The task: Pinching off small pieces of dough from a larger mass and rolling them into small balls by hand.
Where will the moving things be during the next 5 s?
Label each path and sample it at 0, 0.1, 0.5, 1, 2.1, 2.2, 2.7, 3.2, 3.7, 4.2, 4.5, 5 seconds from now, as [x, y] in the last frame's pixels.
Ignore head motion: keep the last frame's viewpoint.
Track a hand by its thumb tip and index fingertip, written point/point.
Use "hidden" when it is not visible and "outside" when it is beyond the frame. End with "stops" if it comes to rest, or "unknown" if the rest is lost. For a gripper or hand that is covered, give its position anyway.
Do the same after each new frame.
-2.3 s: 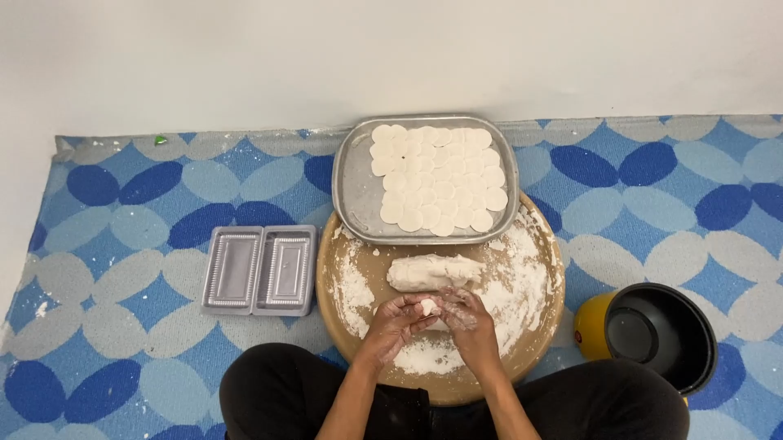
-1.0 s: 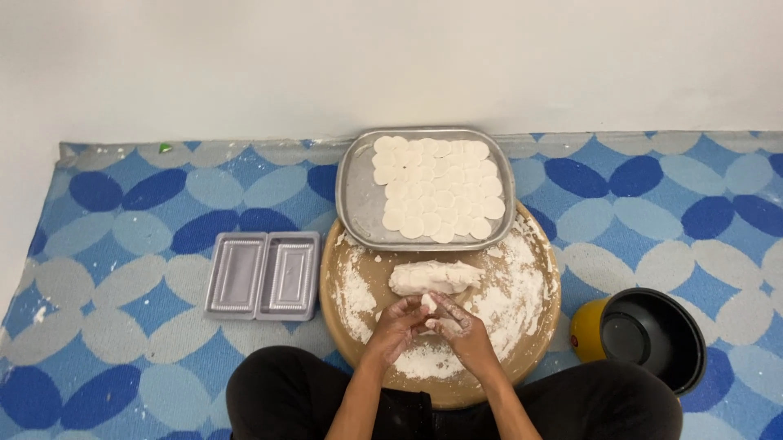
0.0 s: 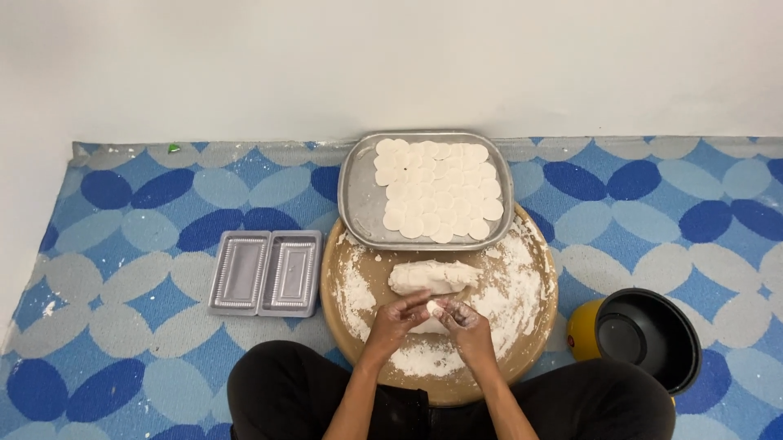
small white dough ball: [434, 308] [431, 310] [418, 306] [425, 311] hidden hidden hidden hidden hidden [418, 319] [413, 316] [402, 312]
left hand: [430, 314]/[430, 296] [432, 321]/[431, 299] [418, 310]/[420, 300] [432, 320]/[435, 304] [370, 289]/[383, 320] [376, 284]/[388, 310] [429, 336]/[451, 317] [437, 334]/[446, 311] [445, 325]/[440, 296] [416, 298]/[431, 291] [372, 290]/[386, 316] [408, 297]/[391, 265]
right hand: [438, 317]/[437, 310] [434, 323]/[439, 302] [433, 325]/[435, 304] [431, 324]/[442, 301] [454, 304]/[454, 292] [451, 319]/[457, 300] [455, 334]/[455, 328] [457, 331]/[458, 319] [461, 319]/[468, 311] [438, 336]/[424, 318] [451, 314]/[459, 298] [450, 304]/[450, 287]

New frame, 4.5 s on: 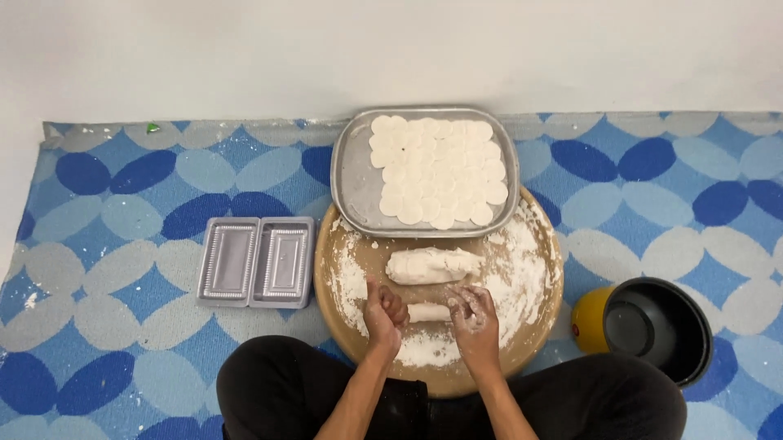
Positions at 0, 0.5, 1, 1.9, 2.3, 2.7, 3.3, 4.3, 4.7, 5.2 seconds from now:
small white dough ball: [410, 309] [400, 304] hidden hidden hidden hidden [422, 341] [417, 334] [415, 299] [419, 310]
left hand: [368, 281]/[382, 308] [406, 290]/[388, 255] [390, 291]/[435, 278] [426, 303]/[418, 269] [372, 278]/[381, 257] [378, 278]/[430, 259] [378, 284]/[433, 255] [366, 280]/[435, 254] [356, 272]/[410, 253] [425, 325]/[421, 297]
right hand: [451, 307]/[459, 290] [450, 297]/[450, 279] [446, 296]/[449, 299] [414, 305]/[413, 235] [415, 308]/[400, 239] [439, 308]/[401, 245] [467, 317]/[420, 246] [478, 276]/[447, 230] [422, 308]/[411, 288] [429, 316]/[425, 298]

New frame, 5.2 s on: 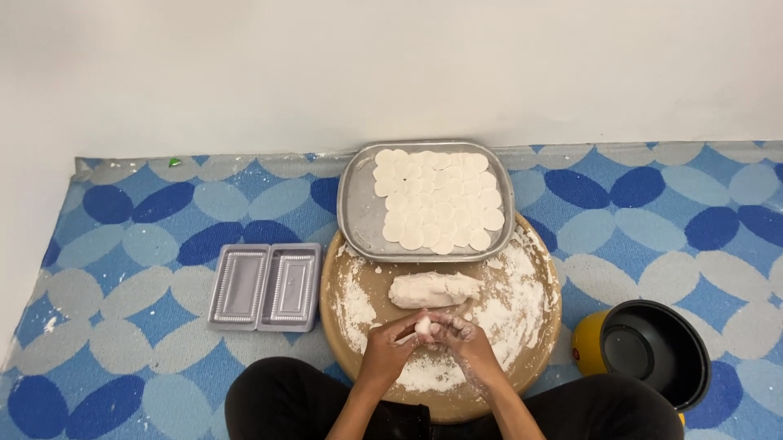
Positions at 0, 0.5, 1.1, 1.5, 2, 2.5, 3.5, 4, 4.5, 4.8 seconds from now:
small white dough ball: [423, 326] [422, 327] [424, 329] [417, 312] [418, 324] [423, 322] [418, 331] [418, 321] stops
left hand: [429, 341]/[424, 314] [420, 328]/[418, 322] [422, 340]/[422, 323] [410, 318]/[414, 310] [422, 337]/[418, 311] [420, 329]/[424, 315] [412, 327]/[413, 308] [412, 326]/[416, 314] [416, 326]/[417, 319] [409, 330]/[418, 323]
right hand: [433, 333]/[429, 315] [433, 334]/[433, 328] [424, 340]/[426, 331] [429, 325]/[424, 309] [430, 327]/[422, 330] [434, 328]/[430, 317] [423, 345]/[420, 318] [423, 334]/[424, 313] [424, 341]/[424, 310] [431, 338]/[428, 317]

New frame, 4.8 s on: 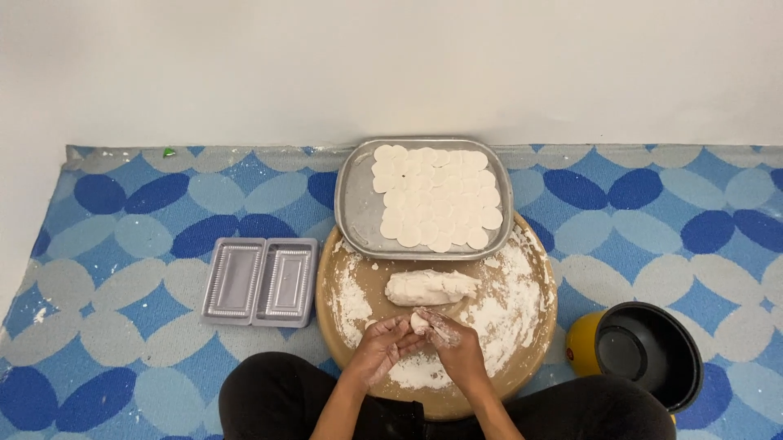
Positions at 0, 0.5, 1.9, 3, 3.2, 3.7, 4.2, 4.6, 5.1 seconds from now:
small white dough ball: [418, 323] [409, 322] [416, 322] [402, 308] [399, 315] [393, 324] [388, 334] [399, 341] [428, 324]
left hand: [406, 327]/[415, 320] [405, 324]/[410, 318] [419, 330]/[421, 315] [404, 312]/[411, 298] [402, 314]/[409, 314] [386, 315]/[400, 303] [389, 312]/[390, 294] [397, 322]/[404, 292] [398, 314]/[411, 294]
right hand: [427, 336]/[425, 315] [410, 342]/[409, 309] [429, 329]/[426, 306] [431, 332]/[430, 299] [422, 336]/[420, 305] [438, 325]/[433, 302] [439, 325]/[431, 304] [397, 356]/[396, 315] [426, 327]/[418, 319]

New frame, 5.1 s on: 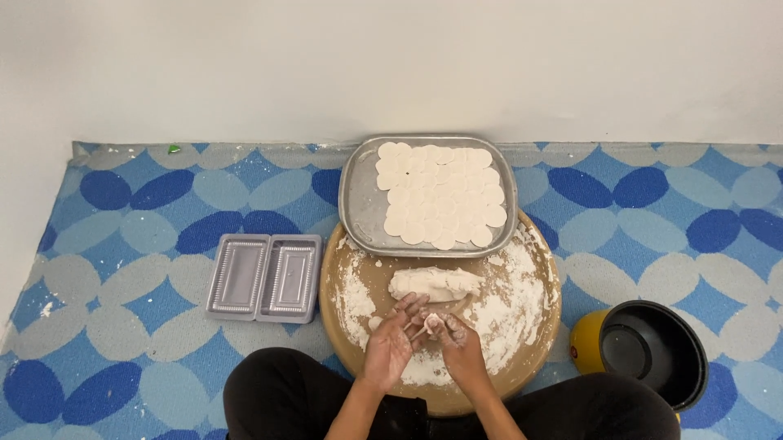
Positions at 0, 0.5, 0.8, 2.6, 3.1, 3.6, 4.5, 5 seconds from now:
left hand: [402, 312]/[415, 292] [430, 340]/[436, 314] [414, 324]/[417, 316] [417, 326]/[442, 291] [375, 295]/[420, 265] [379, 301]/[418, 270] [379, 293]/[435, 269] [375, 298]/[402, 279]
right hand: [430, 325]/[422, 317] [468, 305]/[429, 309] [477, 306]/[436, 301] [363, 369]/[357, 302] [418, 323]/[393, 264] [414, 312]/[414, 247] [408, 317]/[399, 244] [409, 311]/[403, 257]

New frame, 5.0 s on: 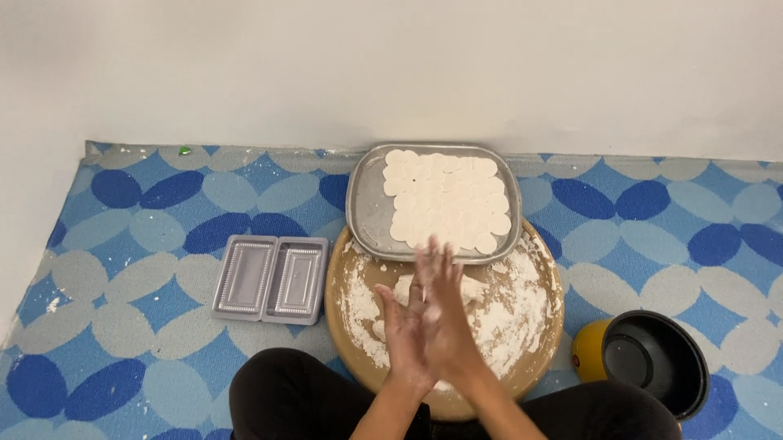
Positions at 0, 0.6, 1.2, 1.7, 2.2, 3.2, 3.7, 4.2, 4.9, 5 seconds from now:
left hand: [381, 296]/[407, 278] [372, 290]/[430, 277] [374, 290]/[416, 274] [373, 324]/[407, 279] [380, 310]/[426, 286] [369, 343]/[413, 297] [377, 348]/[431, 313] [369, 322]/[413, 296] [396, 321]/[447, 314] [422, 328]/[444, 314]
right hand: [417, 306]/[411, 254] [402, 304]/[408, 248] [389, 326]/[395, 263] [386, 326]/[385, 264] [386, 317]/[405, 257] [365, 376]/[369, 305] [389, 336]/[411, 276] [394, 371]/[392, 306] [421, 294]/[426, 248] [445, 283]/[441, 239]

